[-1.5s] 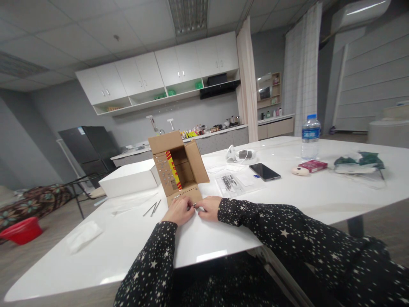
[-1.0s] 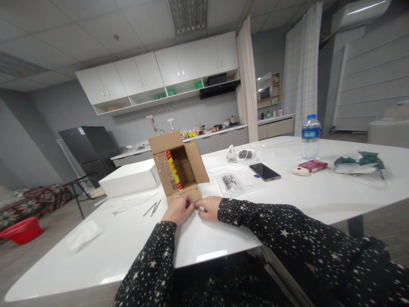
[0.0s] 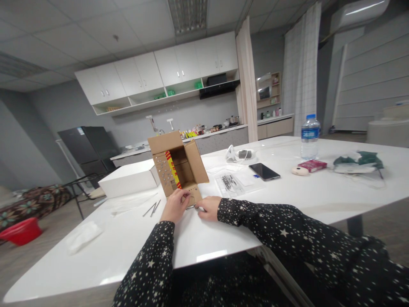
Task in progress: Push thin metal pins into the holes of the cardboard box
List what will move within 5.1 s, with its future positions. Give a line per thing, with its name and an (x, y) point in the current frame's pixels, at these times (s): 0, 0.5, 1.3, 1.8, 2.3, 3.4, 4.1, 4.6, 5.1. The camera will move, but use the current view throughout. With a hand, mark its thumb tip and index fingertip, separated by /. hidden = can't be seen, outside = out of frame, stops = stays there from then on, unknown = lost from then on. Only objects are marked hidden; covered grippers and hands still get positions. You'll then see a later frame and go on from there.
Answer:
thin metal pin: (188, 194) (187, 194) (184, 193) (183, 193) (181, 194) (179, 195) hidden hidden hidden
left hand: (189, 196)/(190, 195) (187, 197)/(189, 196) (184, 195)/(185, 194) (183, 196)/(183, 196) (180, 197)/(181, 196) stops

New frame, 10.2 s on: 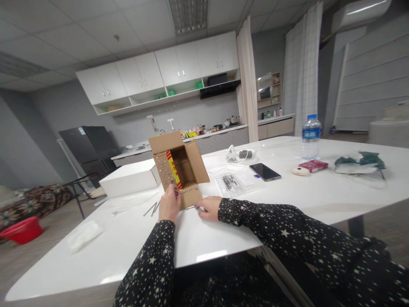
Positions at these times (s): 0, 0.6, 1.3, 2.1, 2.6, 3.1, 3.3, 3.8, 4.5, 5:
thin metal pin: hidden hidden hidden hidden hidden hidden (194, 205) (187, 193) stops
left hand: (180, 192)/(179, 190) (180, 191)/(178, 189) (183, 194)/(183, 195) (194, 205)/(195, 205) (192, 208)/(195, 207) (192, 207)/(193, 207) (193, 205)/(192, 206) (187, 196)/(187, 195) stops

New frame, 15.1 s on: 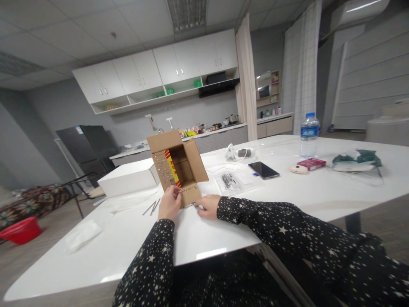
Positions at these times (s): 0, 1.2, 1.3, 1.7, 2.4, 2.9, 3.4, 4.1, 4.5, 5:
thin metal pin: hidden hidden hidden hidden (193, 203) (190, 198) (188, 195) (188, 195) (187, 194) (185, 192)
left hand: (180, 193)/(181, 192) (191, 203)/(192, 203) (191, 204)/(192, 204) (191, 205)/(192, 205) (191, 205)/(191, 206) (190, 199)/(188, 200) (189, 196)/(187, 196) (188, 199)/(188, 198) (187, 199)/(188, 198) (186, 193)/(187, 193)

